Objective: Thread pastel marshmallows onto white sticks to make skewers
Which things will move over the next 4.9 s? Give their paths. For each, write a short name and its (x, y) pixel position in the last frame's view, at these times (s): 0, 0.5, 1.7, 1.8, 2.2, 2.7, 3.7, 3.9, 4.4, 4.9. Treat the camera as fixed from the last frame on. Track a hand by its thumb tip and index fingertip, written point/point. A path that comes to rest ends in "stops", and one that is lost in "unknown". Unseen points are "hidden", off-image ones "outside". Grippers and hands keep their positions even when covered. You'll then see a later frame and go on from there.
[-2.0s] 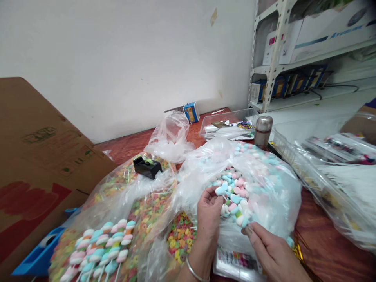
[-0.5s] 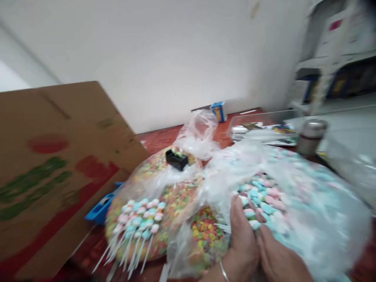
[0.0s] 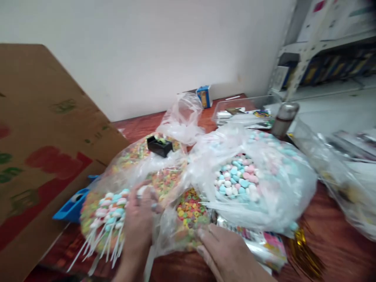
pastel marshmallow skewer: (147, 197) (125, 194) hidden hidden hidden hidden hidden hidden hidden hidden
white skewer stick: hidden hidden hidden hidden hidden hidden (241, 212) (238, 216) (236, 216) (231, 222)
blue and white marshmallow: hidden hidden hidden hidden hidden (221, 187) (222, 201) (222, 198) (226, 202) (229, 217)
left hand: (152, 187)/(152, 183) (134, 188)/(129, 188) (230, 177)/(238, 175) (233, 177)/(242, 175) (229, 176)/(233, 174) (222, 186)/(219, 182) (231, 207)/(223, 196) (228, 202)/(222, 194) (226, 208)/(227, 198) (226, 226)/(230, 213)
right hand: (204, 246)/(199, 244) (232, 208)/(229, 211) (252, 176)/(252, 182) (250, 183)/(245, 180) (248, 184)/(242, 181) (237, 188)/(237, 193) (251, 235)/(241, 216) (253, 242)/(241, 223) (252, 240)/(240, 230) (239, 231)/(231, 226)

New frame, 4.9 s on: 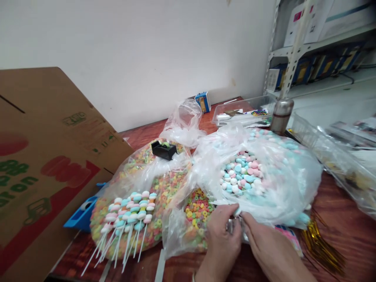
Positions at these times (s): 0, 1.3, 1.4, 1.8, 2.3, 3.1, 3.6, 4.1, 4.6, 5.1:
white skewer stick: (240, 218) (215, 219) (215, 220) (216, 221) (219, 222) (232, 214) (245, 196) (263, 179) (255, 197) (254, 197)
blue and white marshmallow: (237, 212) (212, 216) (212, 217) (211, 220) (215, 219) (227, 207) (243, 193) (262, 178) (258, 200) (256, 198)
left hand: (235, 221)/(238, 206) (200, 218)/(206, 216) (200, 217)/(206, 215) (200, 223)/(202, 217) (199, 210)/(198, 206) (219, 198)/(217, 196) (238, 186)/(243, 183) (233, 172)/(236, 171) (241, 175)/(238, 174) (246, 181)/(243, 178)
right hand: (249, 226)/(241, 223) (232, 228)/(219, 223) (230, 227)/(217, 223) (225, 227)/(217, 228) (230, 230)/(219, 225) (240, 224)/(231, 225) (246, 196)/(245, 206) (264, 185)/(264, 196) (263, 208)/(261, 223) unknown

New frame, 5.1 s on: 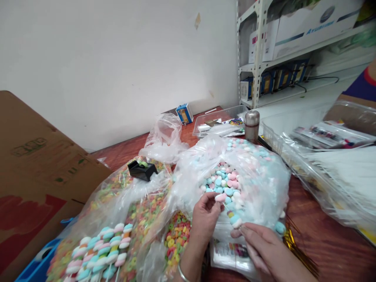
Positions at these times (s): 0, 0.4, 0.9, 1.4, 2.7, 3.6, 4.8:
white skewer stick: (232, 218) (230, 218) (220, 224) (204, 246) (204, 247) (205, 241) (203, 243)
blue and white marshmallow: (233, 220) (231, 219) (223, 227) (207, 249) (208, 253) (209, 248) (210, 247)
pink and white marshmallow: (220, 197) (223, 204) (215, 215) (196, 237) (198, 241) (199, 235) (199, 238)
left hand: (223, 201)/(221, 197) (225, 208)/(225, 202) (188, 229)/(192, 216) (183, 227)/(186, 224) (180, 231)/(186, 224) (188, 225)/(188, 225) (184, 225)/(184, 222)

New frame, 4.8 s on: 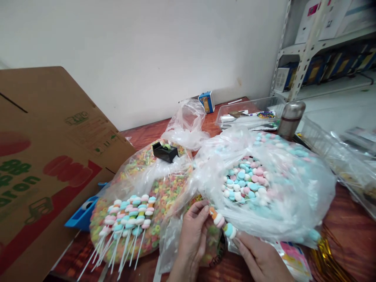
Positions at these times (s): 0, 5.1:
white skewer stick: (224, 226) (233, 213)
blue and white marshmallow: (230, 231) (238, 225)
pink and white marshmallow: (219, 221) (233, 213)
left hand: (206, 205)/(205, 203) (223, 198)/(237, 207)
right hand: (237, 242)/(233, 252) (240, 234)/(231, 215)

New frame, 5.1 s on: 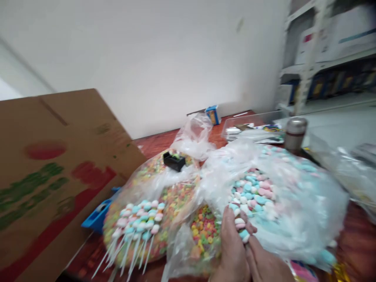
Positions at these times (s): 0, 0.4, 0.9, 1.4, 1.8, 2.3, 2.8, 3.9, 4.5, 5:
white skewer stick: (240, 223) (192, 227) hidden hidden hidden hidden hidden hidden hidden hidden
blue and white marshmallow: (244, 236) (196, 238) hidden hidden hidden hidden hidden hidden hidden hidden
pink and white marshmallow: (240, 223) (191, 226) hidden hidden hidden hidden hidden hidden hidden hidden
white skewer stick: hidden hidden hidden hidden (236, 223) (238, 225) (249, 230) (272, 219) (278, 215) (283, 206)
right hand: (247, 245)/(238, 227) (203, 256)/(195, 244) (207, 269)/(209, 269) (245, 227)/(244, 230) (247, 237)/(240, 221) (252, 240)/(243, 223) (258, 243)/(245, 240) (279, 218)/(271, 228) (285, 221)/(272, 229) (280, 211)/(271, 210)

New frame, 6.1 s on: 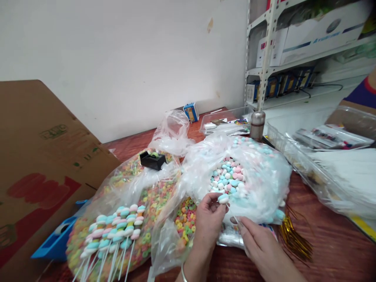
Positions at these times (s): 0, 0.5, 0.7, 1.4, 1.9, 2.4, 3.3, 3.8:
white skewer stick: (233, 215) (223, 221) (212, 213) (209, 223) (221, 218) (237, 208) (252, 191) (252, 191)
blue and white marshmallow: (223, 199) (220, 217) (210, 212) (205, 219) (219, 214) (236, 206) (252, 190) (252, 190)
orange candy ring: hidden hidden hidden (198, 210) hidden hidden (250, 185) (249, 185)
left hand: (228, 203)/(224, 197) (218, 223)/(221, 214) (201, 221)/(203, 207) (197, 211)/(196, 208) (213, 205)/(215, 201) (233, 197)/(239, 199) (230, 180)/(231, 181) (233, 184)/(233, 181)
right hand: (237, 224)/(235, 237) (223, 227)/(222, 236) (216, 220)/(220, 232) (213, 230)/(212, 239) (221, 222)/(218, 231) (237, 213)/(234, 220) (256, 195)/(250, 206) (256, 197)/(249, 205)

